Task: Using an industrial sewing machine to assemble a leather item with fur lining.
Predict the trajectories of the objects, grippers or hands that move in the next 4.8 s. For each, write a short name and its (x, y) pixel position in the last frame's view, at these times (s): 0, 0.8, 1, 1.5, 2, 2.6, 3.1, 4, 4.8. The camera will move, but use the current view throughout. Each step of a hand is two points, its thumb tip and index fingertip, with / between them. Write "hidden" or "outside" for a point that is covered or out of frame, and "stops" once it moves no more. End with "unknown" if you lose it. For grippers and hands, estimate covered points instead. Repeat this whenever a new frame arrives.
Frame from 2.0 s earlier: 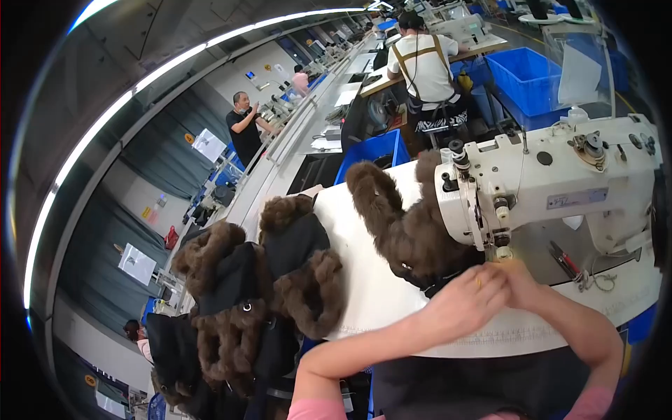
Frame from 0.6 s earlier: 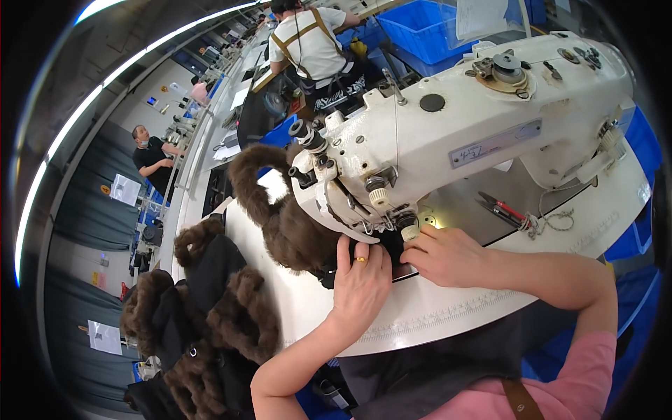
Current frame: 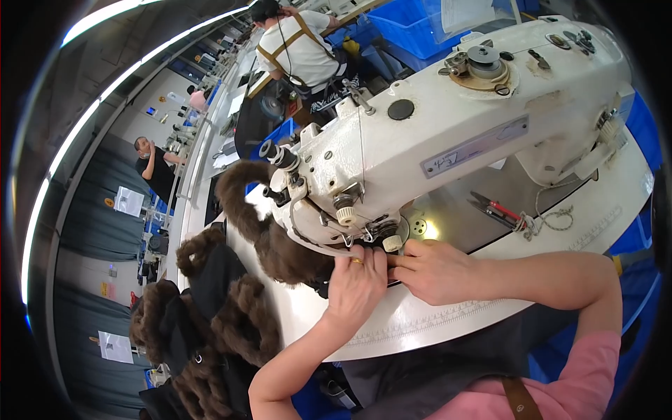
brown fur bag with black lining: (286, 250) (285, 262) (282, 263) (278, 262) (281, 261) (287, 260) (290, 258) (310, 260) (313, 259)
left hand: (375, 267)/(376, 258) (375, 280)/(387, 265) (391, 270)/(379, 267) (381, 273)/(374, 272) (373, 268)/(370, 256) (379, 265)/(372, 256) (378, 264)/(375, 257) (408, 285)/(404, 273) (406, 278)/(403, 274)
right hand: (413, 283)/(402, 276) (409, 303)/(400, 294) (416, 318)/(408, 311) (419, 284)/(414, 276) (409, 284)/(389, 268) (409, 280)/(398, 265) (408, 281)/(395, 268) (418, 263)/(411, 255) (430, 257)/(433, 253)

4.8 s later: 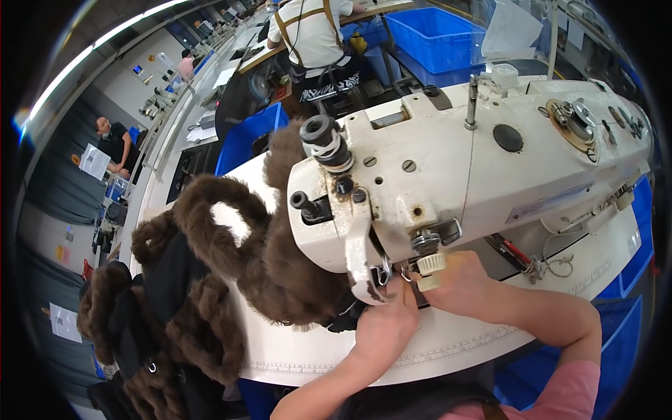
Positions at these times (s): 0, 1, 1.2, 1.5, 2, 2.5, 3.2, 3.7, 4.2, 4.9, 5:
brown fur bag with black lining: (292, 271) (289, 271) (286, 265) (275, 265) (263, 301) (253, 305) (254, 288) (251, 276) (249, 279) stops
left hand: (396, 304)/(394, 300) (374, 312)/(364, 311) (372, 318)/(359, 319) (362, 305)/(365, 298) (372, 330)/(361, 322) (362, 300)/(353, 286) (362, 294)/(366, 272) (362, 298)/(371, 278) (368, 291)/(361, 293) (366, 291)/(366, 282) (369, 292)/(369, 279)
right hand: (424, 285)/(429, 281) (403, 276)/(405, 270) (402, 281)/(401, 276) (393, 291)/(388, 282) (407, 299)/(402, 294) (402, 286)/(410, 278) (396, 308)/(390, 301) (410, 316)/(411, 311) (407, 317)/(400, 304) (399, 312)/(387, 293) (398, 312)/(388, 294)

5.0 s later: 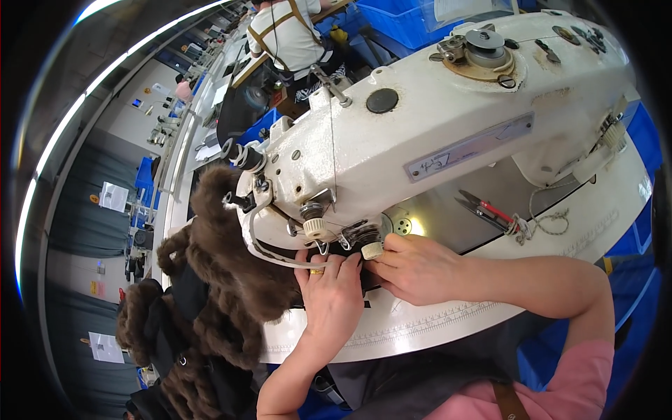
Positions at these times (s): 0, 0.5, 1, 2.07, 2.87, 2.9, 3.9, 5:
brown fur bag with black lining: (252, 269) (255, 260) (259, 259) (289, 271) (275, 264) (272, 265) (276, 257) (288, 315)
left hand: (358, 268)/(356, 255) (355, 267)/(353, 264) (351, 273)/(352, 255) (393, 289)/(390, 264) (378, 274)/(375, 255) (375, 275)/(372, 256) (339, 302)/(341, 277) (361, 281)/(356, 279)
right hand: (391, 284)/(379, 268) (391, 284)/(382, 269) (394, 284)/(382, 271) (410, 261)/(389, 253) (398, 260)/(403, 255) (395, 262)/(400, 256) (368, 265)/(359, 257) (385, 280)/(385, 272)

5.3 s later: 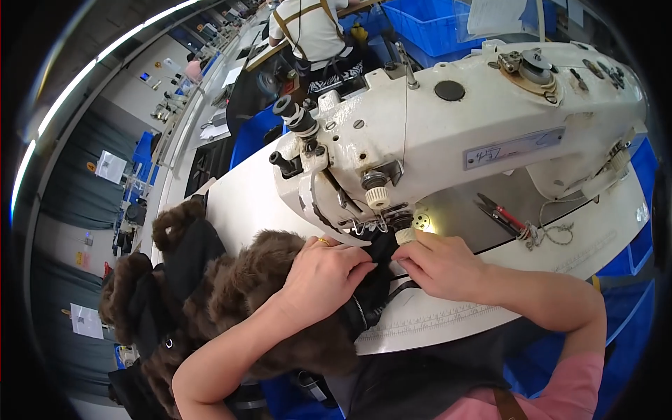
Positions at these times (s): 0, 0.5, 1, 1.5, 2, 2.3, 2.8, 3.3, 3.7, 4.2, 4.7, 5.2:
brown fur bag with black lining: (294, 310) (292, 309) (290, 305) (286, 302) (282, 299) (276, 291) (288, 260) (265, 265) (262, 266) (259, 269) (264, 267) (271, 261)
left hand: (371, 271)/(365, 262) (360, 266)/(358, 260) (363, 266)/(363, 260) (357, 264)/(355, 255) (357, 280)/(364, 267) (363, 302)/(374, 296) (362, 296)/(375, 282) (358, 297)/(369, 284) (355, 295)/(369, 284) (353, 293)/(364, 284) (361, 291)/(365, 281) (379, 287)/(372, 257)
right hand: (405, 267)/(405, 258) (412, 314)/(383, 299) (403, 290)/(383, 272) (385, 260)/(379, 251) (367, 276)/(378, 282) (372, 285)/(379, 282) (372, 271)/(378, 278) (365, 286)/(370, 282) (365, 285)/(368, 282) (361, 286)/(365, 282) (359, 283)/(366, 283) (374, 251)/(385, 274)

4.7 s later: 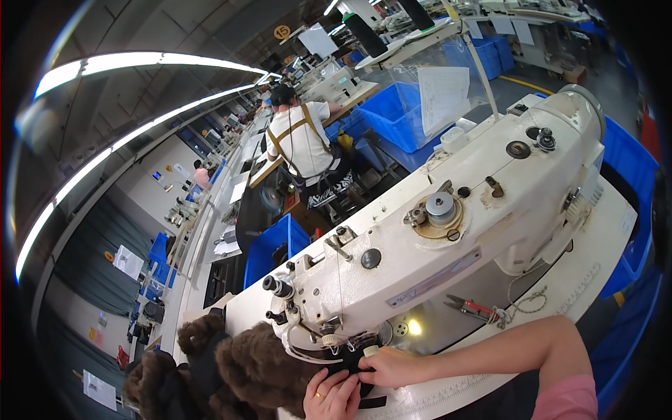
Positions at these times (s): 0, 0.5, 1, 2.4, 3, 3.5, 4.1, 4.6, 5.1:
brown fur bag with black lining: (278, 370) (283, 365) (290, 365) (285, 352) (287, 352) (296, 387) (293, 384) (290, 381) (287, 381)
left hand: (359, 384)/(359, 377) (374, 380)/(365, 358) (363, 380)/(356, 378) (359, 374)/(352, 367) (363, 376)/(354, 367) (357, 380)/(350, 377) (358, 379)/(357, 369) (353, 376)/(352, 370) (360, 378)/(356, 371)
right hand: (360, 378)/(367, 377) (367, 353)/(379, 369) (369, 370)/(383, 369) (376, 374)/(373, 363) (369, 364)/(385, 366) (372, 374)/(383, 369) (383, 370)/(380, 359) (383, 366)/(370, 357) (374, 364)/(373, 359)

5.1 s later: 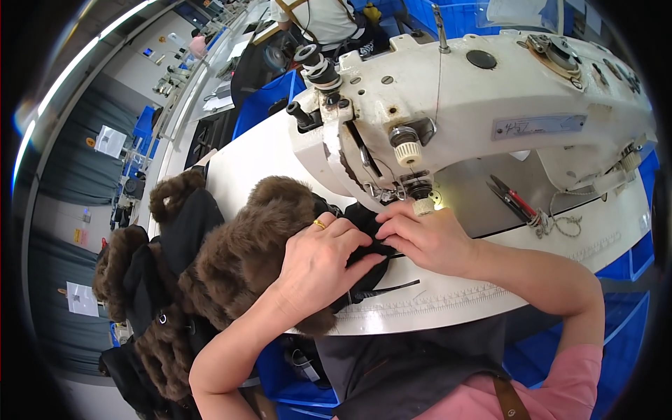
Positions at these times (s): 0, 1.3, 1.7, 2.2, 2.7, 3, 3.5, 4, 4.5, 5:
brown fur bag with black lining: (275, 252) (269, 241) (268, 232) (286, 213) (279, 220) (282, 221) (280, 219) (287, 220) (293, 235) (275, 245)
left hand: (367, 257)/(365, 246) (369, 254)/(365, 250) (368, 247)/(363, 240) (388, 256)/(394, 247) (372, 247)/(372, 243) (374, 262)/(386, 241) (366, 242)/(366, 238) (381, 259)/(390, 248) (398, 276)/(402, 254) (401, 275)/(402, 256)
right hand: (388, 241)/(390, 234) (402, 277)/(398, 253) (388, 288)/(383, 252) (347, 296)/(346, 277) (379, 282)/(380, 248) (375, 284)/(382, 256) (378, 311)/(379, 268) (378, 308)/(381, 272) (404, 250)/(377, 234) (432, 247)/(411, 225)

